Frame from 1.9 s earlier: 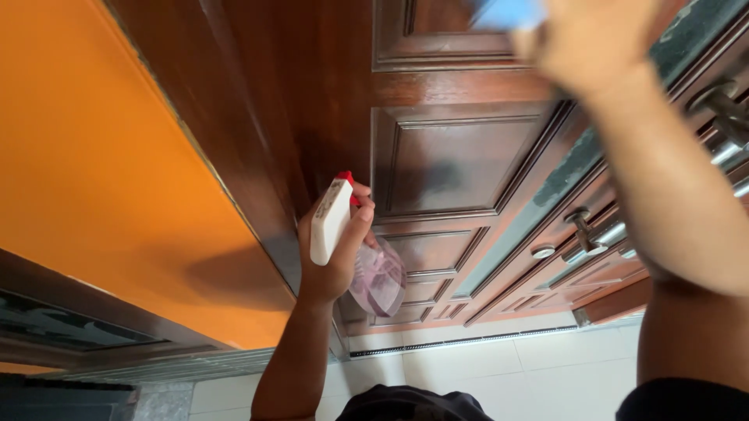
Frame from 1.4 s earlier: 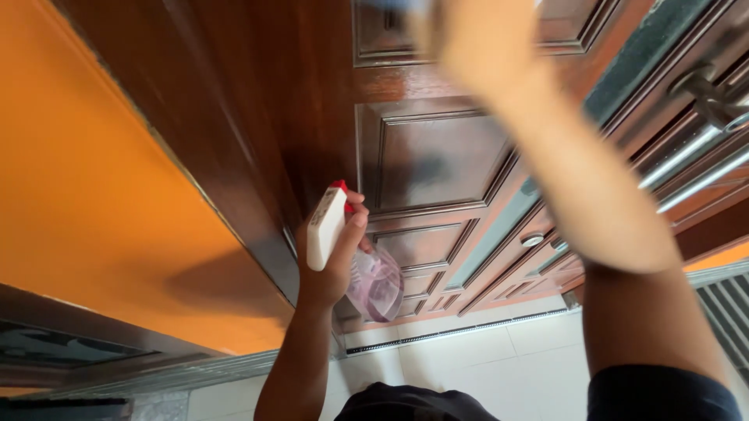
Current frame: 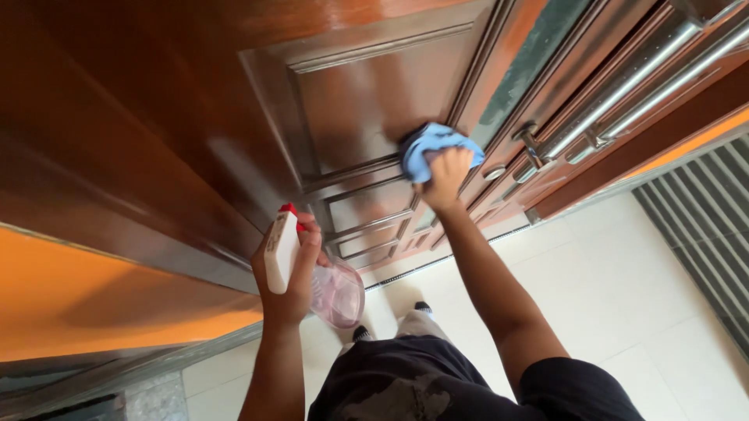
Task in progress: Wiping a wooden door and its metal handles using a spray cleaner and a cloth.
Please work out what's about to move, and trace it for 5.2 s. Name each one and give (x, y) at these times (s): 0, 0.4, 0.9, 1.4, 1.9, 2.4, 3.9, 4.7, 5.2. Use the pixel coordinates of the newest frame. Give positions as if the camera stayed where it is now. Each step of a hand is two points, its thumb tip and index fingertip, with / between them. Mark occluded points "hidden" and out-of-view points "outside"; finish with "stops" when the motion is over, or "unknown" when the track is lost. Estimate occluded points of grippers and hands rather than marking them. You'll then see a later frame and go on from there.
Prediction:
pink spray bottle with white trigger head: (314, 269) (314, 279) (298, 289) (284, 294) (290, 294) (294, 292) (302, 297) (308, 297) (316, 299)
blue cleaning cloth: (438, 150) (543, 44) (349, 191) (528, 149) (430, 123) (430, 198) (512, 91) (388, 200) (526, 93)
left hand: (316, 234)/(311, 217) (315, 244)/(311, 229) (292, 252)/(286, 236) (277, 260)/(269, 245) (285, 258)/(279, 242) (289, 257)/(283, 243) (301, 261)/(294, 247) (310, 261)/(305, 248) (319, 265)/(314, 252)
right hand: (407, 170)/(420, 153) (509, 51)/(551, 24) (358, 202)/(352, 201) (411, 158)/(431, 161) (373, 143)/(392, 142) (403, 198)/(413, 200) (475, 108)/(492, 100) (380, 218)/(373, 202) (496, 95)/(532, 79)

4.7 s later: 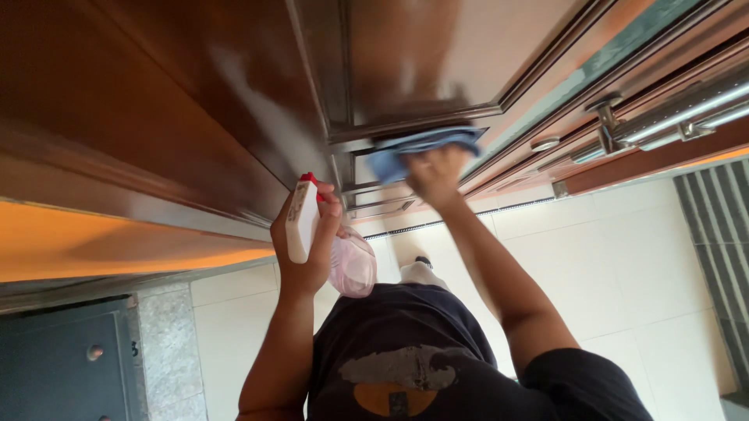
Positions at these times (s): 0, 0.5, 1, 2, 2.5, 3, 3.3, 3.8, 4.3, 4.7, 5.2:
pink spray bottle with white trigger head: (330, 242) (337, 245) (333, 245) (317, 253) (322, 250) (319, 257) (328, 269) (351, 300) (351, 311) (371, 313) (368, 315)
blue cleaning cloth: (421, 150) (626, 40) (374, 148) (544, 25) (397, 135) (413, 173) (407, 207) (408, 240) (407, 248) (396, 242) (399, 255)
left hand: (336, 205)/(332, 189) (345, 210)/(341, 195) (339, 210)/(333, 193) (320, 218)/(314, 203) (328, 213)/(322, 198) (327, 219)/(322, 204) (336, 230)/(329, 212) (376, 264)/(373, 248) (387, 279)/(384, 262) (410, 301)/(411, 278) (408, 305)/(408, 286)
right hand: (409, 168)/(406, 149) (585, 37)/(638, 22) (370, 174)/(363, 158) (489, 20)/(541, 3) (383, 156)/(380, 143) (428, 161)/(423, 157) (436, 190)/(420, 180) (436, 224)/(417, 210) (433, 237)/(424, 222) (425, 239)/(404, 228) (403, 238)/(382, 227)

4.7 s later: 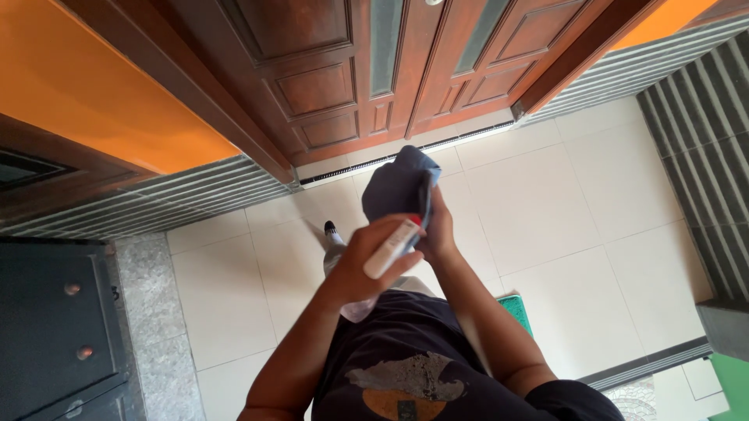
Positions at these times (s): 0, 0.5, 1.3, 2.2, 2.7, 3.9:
pink spray bottle with white trigger head: (377, 269) (374, 272) (364, 266) (341, 248) (339, 247) (334, 228)
blue cleaning cloth: (400, 189) (403, 204) (434, 182) (415, 194) (420, 201) (430, 186)
left hand: (419, 255)/(420, 230) (417, 260)/(417, 239) (395, 218)/(389, 201) (363, 215)/(364, 189) (358, 217)/(360, 187) (350, 190)/(343, 165)
right hand: (430, 184)/(406, 172) (407, 184)/(382, 172) (460, 168)/(425, 148) (454, 181)/(447, 164) (461, 183)/(479, 129) (444, 182)/(454, 153)

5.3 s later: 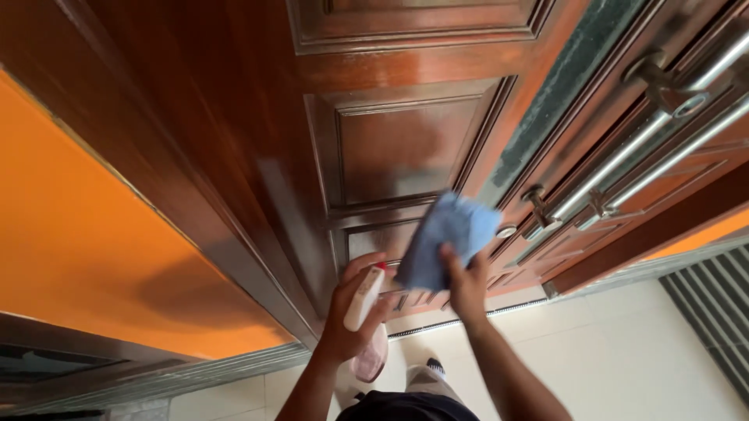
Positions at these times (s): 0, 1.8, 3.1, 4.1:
pink spray bottle with white trigger head: (367, 324) (360, 291) (355, 294) (354, 294)
blue cleaning cloth: (447, 240) hidden (524, 109) (460, 15)
left hand: (392, 297)/(390, 270) (368, 257)/(358, 236) (363, 259)/(354, 241) (362, 261)/(351, 238)

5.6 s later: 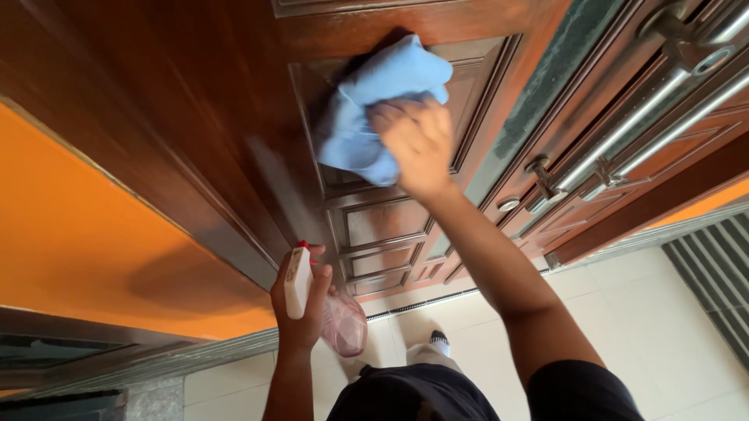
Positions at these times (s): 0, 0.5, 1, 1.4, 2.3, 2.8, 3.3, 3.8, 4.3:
pink spray bottle with white trigger head: (323, 303) (319, 313) (317, 317) (328, 313) (333, 316) (337, 311) stops
blue cleaning cloth: (380, 105) (517, 109) (497, 123) (421, 120) (503, 94) (398, 163) (511, 146) (389, 120) (417, 190)
left hand: (327, 268)/(317, 248) (322, 277)/(315, 260) (318, 283)/(310, 267) (333, 277)/(324, 261) (339, 280)/(329, 263) (344, 277)/(334, 259) (344, 276)/(336, 259) (337, 276)/(329, 258) (338, 274)/(332, 257)
right hand: (380, 140)/(376, 115) (495, 140)/(514, 129) (469, 132)/(489, 123) (389, 141)/(403, 126) (485, 100)/(513, 79) (384, 182)/(382, 171) (499, 157)/(518, 140) (364, 151)/(371, 126) (399, 213)/(396, 198)

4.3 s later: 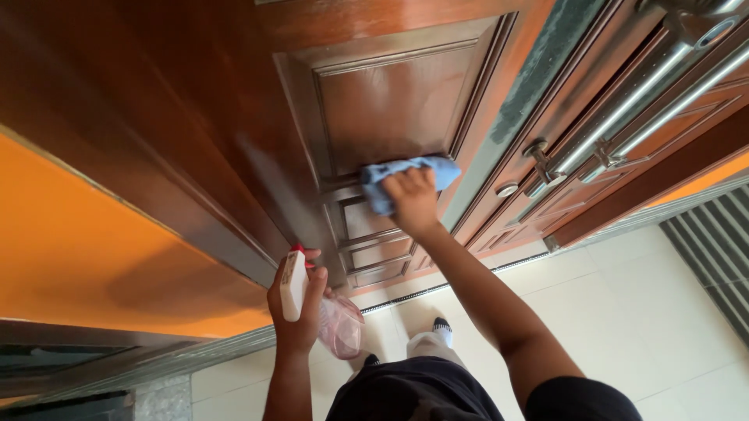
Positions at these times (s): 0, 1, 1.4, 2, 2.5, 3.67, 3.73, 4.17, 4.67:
pink spray bottle with white trigger head: (320, 306) (319, 304) (325, 300) (309, 314) (291, 324) (271, 302) (272, 302) (277, 307) (281, 314)
blue cleaning cloth: (405, 178) (388, 88) (375, 168) (424, 156) (401, 65) (354, 190) (360, 191) (376, 178) hidden
left hand: (323, 271)/(317, 254) (321, 268)/(312, 251) (327, 264)/(316, 246) (309, 277)/(300, 260) (287, 289)/(270, 271) (271, 267)/(259, 249) (271, 267)/(259, 247) (283, 270)/(274, 251) (288, 280)/(281, 260)
right hand: (387, 202)/(383, 188) (357, 118)/(366, 95) (361, 195)/(354, 186) (420, 158)/(424, 154) (361, 27)/(380, 29) (346, 212)/(335, 196) (360, 207)/(351, 194) (374, 192)/(382, 181) unknown

